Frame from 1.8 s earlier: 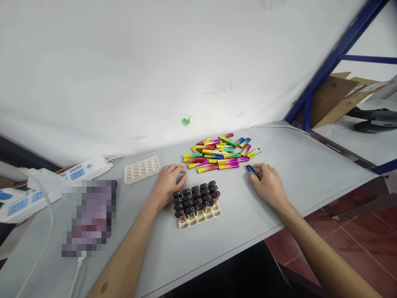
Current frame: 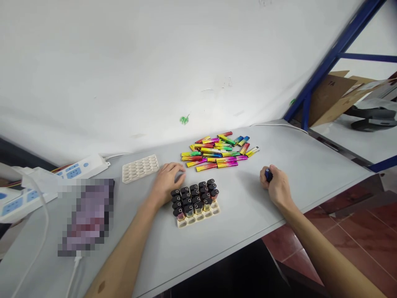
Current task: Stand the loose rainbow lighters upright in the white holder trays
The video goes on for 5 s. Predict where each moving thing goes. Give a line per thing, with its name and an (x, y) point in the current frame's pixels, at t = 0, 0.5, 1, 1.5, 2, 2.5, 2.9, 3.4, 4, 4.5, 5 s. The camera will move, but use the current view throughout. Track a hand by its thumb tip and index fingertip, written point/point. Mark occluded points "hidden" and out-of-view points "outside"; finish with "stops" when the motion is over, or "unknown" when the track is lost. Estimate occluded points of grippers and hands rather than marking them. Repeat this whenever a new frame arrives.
blue and yellow lighter: (268, 175) (266, 175) (262, 173) (231, 195) (215, 199) (215, 198) (211, 202) (217, 203) (209, 201) (201, 203) (200, 208)
right hand: (270, 165)/(265, 183) (268, 166)/(265, 184) (268, 164)/(253, 172) (233, 199)/(233, 193) (216, 206)/(217, 196) (217, 206)/(216, 196) (210, 206)/(210, 201) (217, 204)/(219, 192) (202, 214)/(211, 204) (201, 211)/(199, 206) (202, 210)/(199, 203)

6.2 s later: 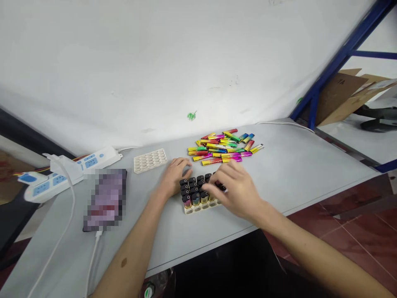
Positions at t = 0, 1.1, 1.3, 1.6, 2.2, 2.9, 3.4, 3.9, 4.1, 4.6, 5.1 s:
blue and yellow lighter: (205, 197) (212, 194) stops
magenta and yellow lighter: hidden (246, 154) (246, 156) (249, 159) (250, 161) (240, 160) (225, 201) (188, 206) stops
magenta and yellow lighter: (231, 160) (231, 160) (231, 160) (231, 160) (231, 160) (231, 160) (231, 160) (231, 160) (231, 160) (231, 160) (246, 163)
right hand: (205, 183)/(214, 184) (248, 146)/(243, 153) (250, 144)/(240, 155) (251, 145)/(246, 164) (248, 148)/(250, 167) (243, 154)/(237, 164) (226, 202)/(226, 189) (190, 210)/(195, 211) (187, 212)/(192, 214) (238, 164)/(240, 161) (245, 152)/(244, 155)

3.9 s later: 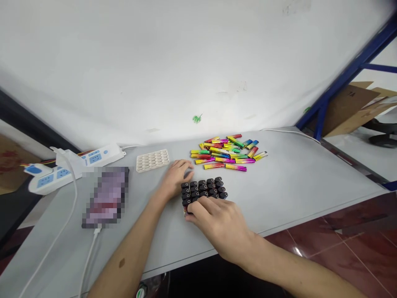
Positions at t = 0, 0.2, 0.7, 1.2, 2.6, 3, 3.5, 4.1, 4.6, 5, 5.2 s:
magenta and yellow lighter: (236, 167) (236, 167) (236, 167) (249, 171) (245, 173) (245, 173) (240, 172) (215, 205) (199, 211) stops
right hand: (190, 215)/(195, 216) (187, 217)/(192, 220) (241, 171)/(243, 167) (249, 159)/(247, 162) (245, 163)/(247, 181) (246, 161)/(247, 181) (243, 164)/(234, 173) (222, 212)/(221, 199) (200, 220)/(199, 215) (197, 216)/(197, 212) (205, 205)/(203, 199)

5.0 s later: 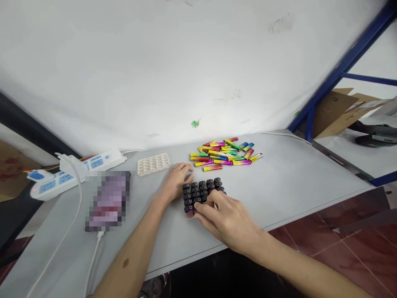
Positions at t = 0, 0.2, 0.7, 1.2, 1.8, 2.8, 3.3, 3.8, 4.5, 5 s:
red and gold lighter: (212, 167) (212, 167) (217, 169) (234, 165) (238, 169) (233, 171) (233, 171) (230, 176) (209, 206) (206, 207)
right hand: (198, 214)/(198, 210) (206, 203)/(203, 198) (221, 173)/(221, 168) (235, 159)/(235, 168) (237, 158)/(238, 175) (233, 158)/(235, 177) (234, 158)/(233, 177) (230, 173)/(232, 172) (211, 213)/(210, 209) (226, 167)/(223, 166)

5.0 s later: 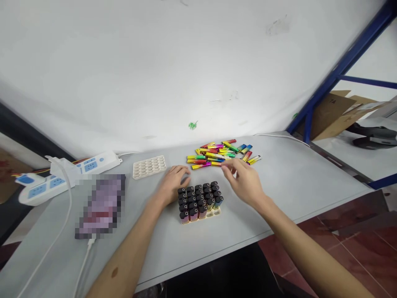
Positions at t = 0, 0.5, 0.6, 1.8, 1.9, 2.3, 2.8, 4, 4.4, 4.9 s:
magenta and yellow lighter: (218, 164) (223, 170) (219, 171) (240, 168) (241, 169) (241, 169) (232, 169) (211, 209) stops
right hand: (223, 171)/(221, 170) (225, 172)/(226, 169) (224, 174)/(223, 170) (240, 157)/(240, 174) (239, 159)/(241, 174) (240, 157)/(241, 175) (234, 160)/(230, 171) (226, 202)/(223, 201) (248, 173)/(248, 171) (253, 160)/(246, 168)

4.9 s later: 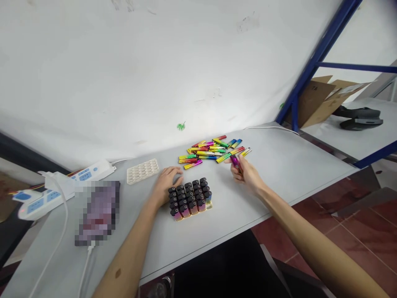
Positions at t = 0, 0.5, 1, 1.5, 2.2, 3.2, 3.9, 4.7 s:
magenta and yellow lighter: (176, 214) (176, 214) (176, 214) (176, 214) (176, 214) (175, 209) (129, 174) (130, 168)
magenta and yellow lighter: (184, 210) (184, 210) (184, 210) (184, 210) (184, 210) (183, 207) (136, 172) (136, 167)
red and gold lighter: (193, 207) (193, 207) (193, 207) (193, 207) (193, 207) (191, 206) (143, 171) (142, 165)
magenta and yellow lighter: (201, 204) (201, 204) (201, 204) (201, 204) (201, 204) (200, 203) (150, 169) (148, 164)
magenta and yellow lighter: (235, 161) (234, 167) (237, 166) (230, 173) (212, 202) (208, 201) (156, 167) (155, 162)
white holder tray with upright lighters: (190, 199) (190, 199) (190, 199) (190, 199) (190, 199) (192, 198) (143, 168) (144, 162)
empty white holder tray: hidden hidden hidden hidden hidden (144, 183) (192, 214) (210, 186)
left hand: (181, 177)/(183, 175) (181, 177)/(182, 175) (181, 177)/(182, 174) (181, 177)/(183, 174) (181, 178)/(183, 175) (164, 189)/(161, 193) (223, 233)/(217, 209) (220, 189)/(220, 180)
right hand: (238, 155)/(233, 163) (233, 157)/(237, 173) (236, 156)/(240, 174) (229, 164)/(227, 174) (213, 207)/(210, 198) (198, 211)/(196, 179) (149, 176)/(150, 153) (213, 154)/(214, 153)

